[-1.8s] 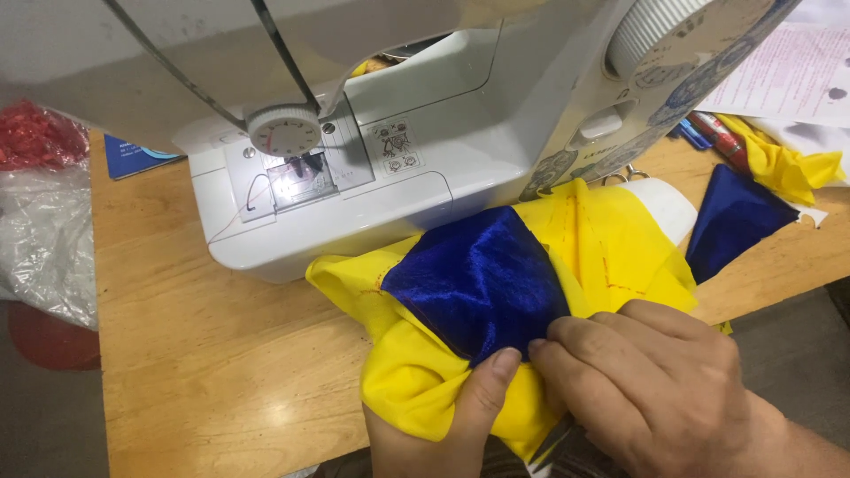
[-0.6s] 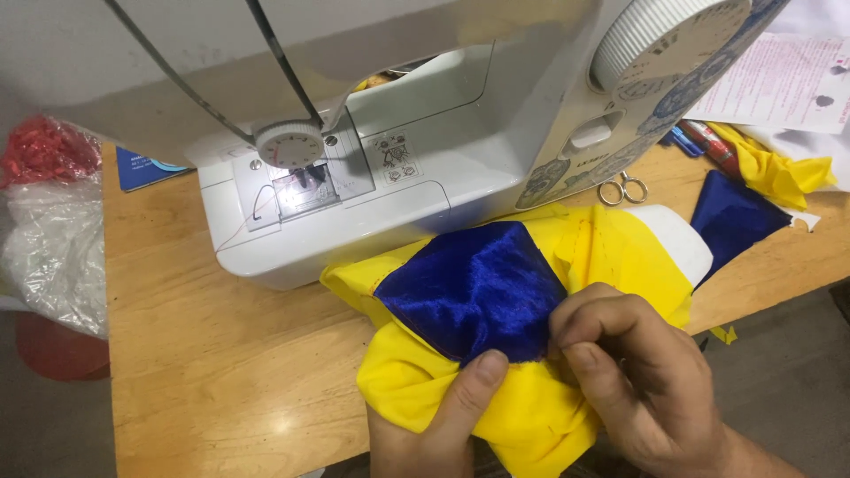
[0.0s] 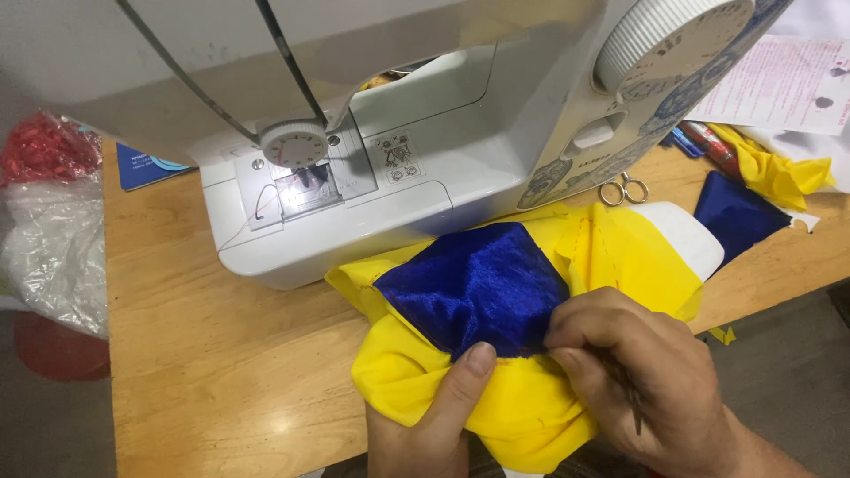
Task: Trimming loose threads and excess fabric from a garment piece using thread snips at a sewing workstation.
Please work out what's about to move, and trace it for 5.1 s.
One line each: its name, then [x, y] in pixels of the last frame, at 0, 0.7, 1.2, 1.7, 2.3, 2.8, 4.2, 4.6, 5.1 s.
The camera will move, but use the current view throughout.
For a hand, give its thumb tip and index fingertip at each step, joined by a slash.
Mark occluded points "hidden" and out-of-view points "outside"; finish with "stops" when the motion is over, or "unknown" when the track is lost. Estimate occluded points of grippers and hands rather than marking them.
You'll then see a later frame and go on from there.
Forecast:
yellow and blue garment piece with paper backing: [505, 312] [503, 309] [501, 310] [502, 306] [505, 306] [507, 298] [487, 297] stops
black thread snips: [632, 398] [617, 350] [661, 315] [658, 342] [614, 388] [609, 363] [521, 375] [544, 351] [609, 411]
left hand: [486, 347]/[448, 290] [487, 346]/[447, 291] [484, 346]/[449, 290] [484, 343]/[429, 282] [493, 345]/[455, 279] [494, 342]/[460, 298] [473, 349]/[440, 305] [480, 346]/[453, 302] [468, 342]/[432, 297]
right hand: [566, 350]/[560, 346] [567, 350]/[566, 336] [596, 314]/[591, 320] [587, 329]/[577, 330] [551, 351]/[550, 352] [543, 361]/[545, 374] [503, 327]/[509, 319] [508, 317]/[514, 324] [539, 328]/[537, 330]

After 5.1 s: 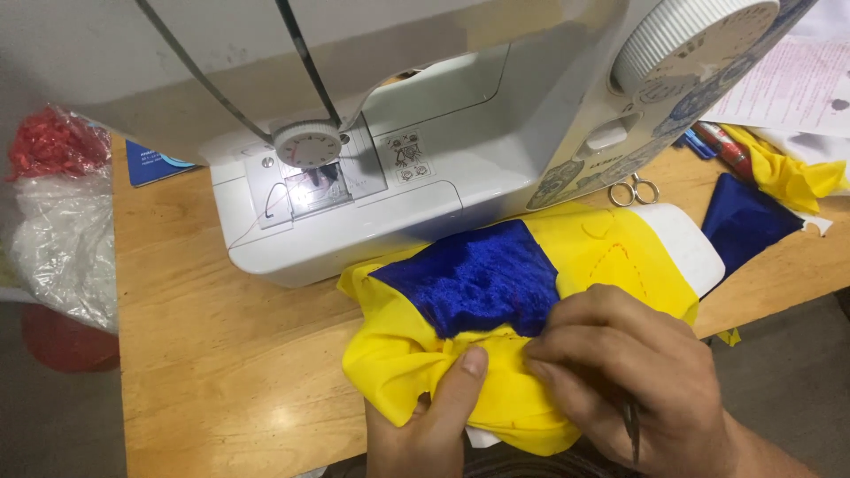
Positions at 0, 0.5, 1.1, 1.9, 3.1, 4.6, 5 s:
yellow and blue garment piece with paper backing: [505, 305] [499, 307] [508, 307] [506, 316] [507, 335] [508, 336] [512, 342]
black thread snips: [631, 422] [588, 336] [619, 365] [610, 421] [656, 414] [663, 465] [611, 468]
left hand: [482, 347]/[446, 299] [486, 359]/[435, 296] [405, 327]/[366, 297] [328, 408]/[330, 421] [473, 267]/[508, 314] [477, 277]/[516, 329] [490, 289]/[487, 366]
right hand: [559, 335]/[556, 336] [537, 330]/[545, 344] [534, 367]/[528, 336] [569, 384]/[529, 340] [539, 347]/[539, 327] [560, 379]/[539, 352] [557, 372]/[542, 329]

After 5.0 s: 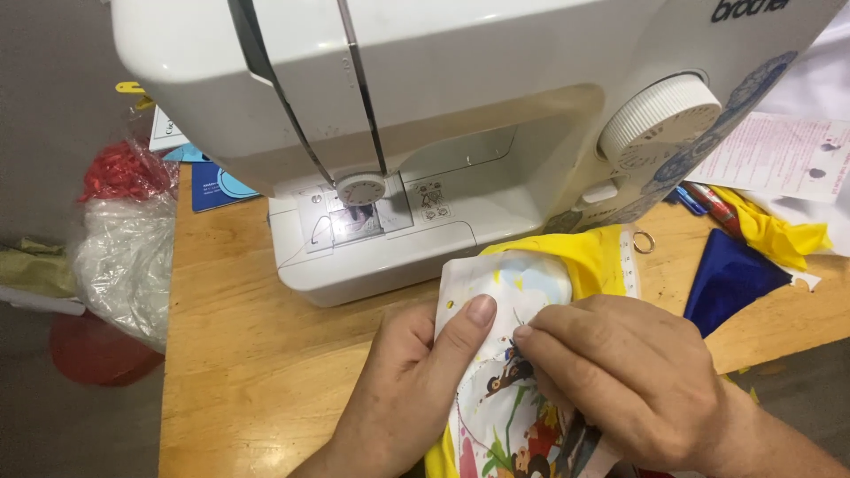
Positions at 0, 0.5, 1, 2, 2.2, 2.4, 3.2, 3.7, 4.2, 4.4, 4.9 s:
yellow and blue garment piece with paper backing: [505, 348] [516, 341] [517, 342] [522, 358] [522, 354] [523, 352] [513, 345] [509, 345] [507, 346] [497, 349] [498, 350]
black thread snips: [576, 445] [598, 397] [571, 385] [598, 369] [589, 335] [603, 321] [643, 283] [591, 391] [597, 336] [578, 341] [563, 328]
left hand: [489, 306]/[484, 370] [492, 301]/[502, 355] [504, 307]/[488, 359] [512, 334]/[509, 362] [501, 323]/[515, 355] [497, 317]/[518, 346] [480, 311]/[501, 335] [479, 311]/[483, 350] [470, 309]/[467, 352] [474, 314]/[476, 353] [468, 315]/[482, 343]
right hand: [538, 369]/[527, 336] [549, 344]/[556, 329] [541, 329]/[539, 338] [551, 337]/[557, 343] [558, 331]/[562, 346] [555, 318]/[560, 333] [580, 295]/[576, 298] [539, 331]/[526, 317] [536, 331]/[527, 327] [503, 342]/[521, 338] [520, 325]/[523, 339]

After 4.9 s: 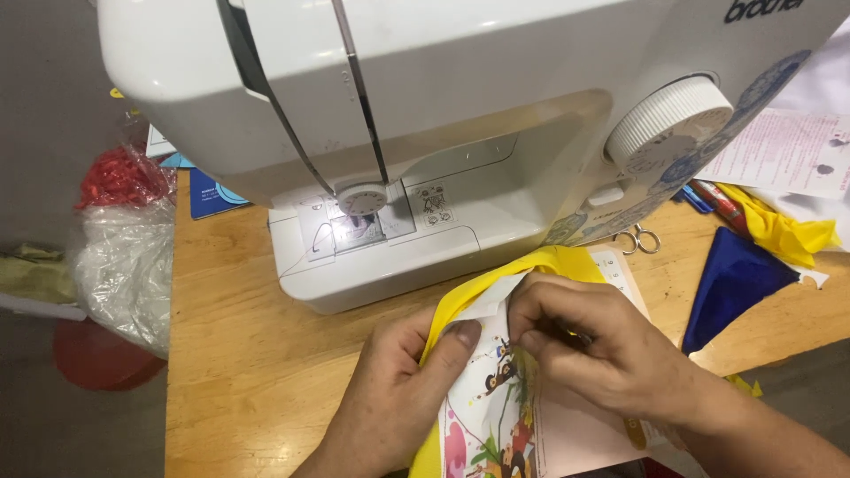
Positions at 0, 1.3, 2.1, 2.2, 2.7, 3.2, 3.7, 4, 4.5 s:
yellow and blue garment piece with paper backing: [505, 361] [489, 347] [490, 356] [489, 358] [493, 349] [493, 352] [515, 349] [532, 356] [547, 331]
black thread snips: [571, 339] [537, 331] [570, 320] [574, 318] [594, 311] [586, 379] [614, 453] [609, 470] [615, 455]
left hand: [474, 326]/[488, 354] [455, 331]/[466, 325] [469, 345]/[488, 329] [467, 343]/[485, 334] [468, 339]/[484, 310] [474, 350]/[489, 340] [484, 356]/[488, 333] [500, 364]/[485, 366] [480, 382]/[508, 334]
right hand: [528, 335]/[530, 350] [532, 359]/[489, 271] [515, 365]/[492, 321] [519, 364]/[497, 322] [534, 344]/[539, 262] [554, 371]/[515, 354] [570, 435]/[545, 402] [567, 442]/[539, 414] [561, 429]/[544, 402]

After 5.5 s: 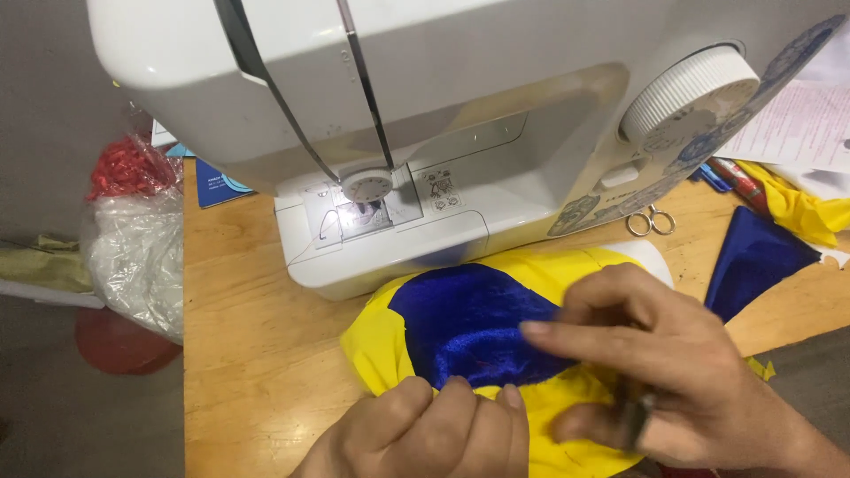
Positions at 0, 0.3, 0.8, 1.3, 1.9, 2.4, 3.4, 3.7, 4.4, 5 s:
yellow and blue garment piece with paper backing: [494, 348] [496, 348] [512, 341] [506, 343] [503, 331] [511, 333] [532, 324] [531, 326] [520, 354] [508, 339]
black thread snips: [635, 414] [629, 419] [625, 433] [633, 414] [624, 362] [641, 344] [668, 307] [626, 367] [621, 316] [633, 304]
left hand: [505, 396]/[509, 401] [492, 376]/[502, 385] [503, 365]/[513, 368] [521, 378]/[522, 383] [530, 390]/[526, 397] [531, 384]/[523, 402] [522, 335]/[525, 343] [514, 325]/[516, 332] [499, 330]/[502, 335] [453, 298]/[465, 284]
right hand: [571, 424]/[532, 342] [542, 398]/[537, 366] [556, 388]/[551, 369] [575, 377]/[573, 379] [570, 380]/[584, 382] [588, 382]/[574, 349] [592, 332]/[588, 337] [616, 307]/[555, 314] [576, 339]/[571, 363] [573, 368]/[555, 306]

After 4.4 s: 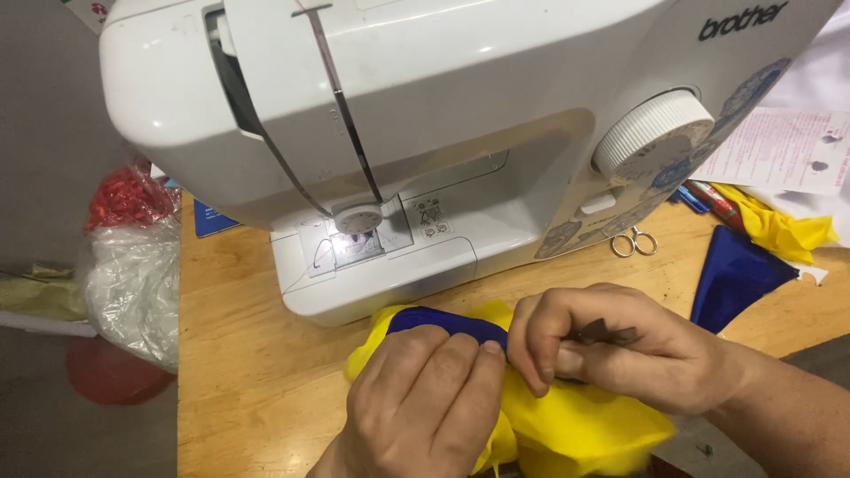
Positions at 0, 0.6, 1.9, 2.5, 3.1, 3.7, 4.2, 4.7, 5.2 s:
yellow and blue garment piece with paper backing: [511, 372] [500, 357] [549, 318] [541, 399] [515, 385] [505, 361] [517, 346] [510, 341] [511, 349]
black thread snips: [604, 333] [617, 321] [530, 455] [555, 467] outside [547, 451] [601, 399] [554, 413] [596, 396]
left hand: [491, 348]/[494, 354] [447, 319]/[458, 305] [499, 380]/[467, 318] [490, 345]/[498, 335] [480, 333]/[476, 333] [507, 390]/[486, 310] [503, 349]/[483, 293] [503, 360]/[486, 296] [508, 344]/[487, 289]
right hand: [563, 356]/[560, 379] [564, 384]/[545, 325] [534, 419]/[539, 380] [741, 276]/[744, 222] [541, 444]/[522, 389] [543, 477]/[533, 360] [552, 350]/[545, 339] [540, 361]/[535, 350] [544, 357]/[542, 332]

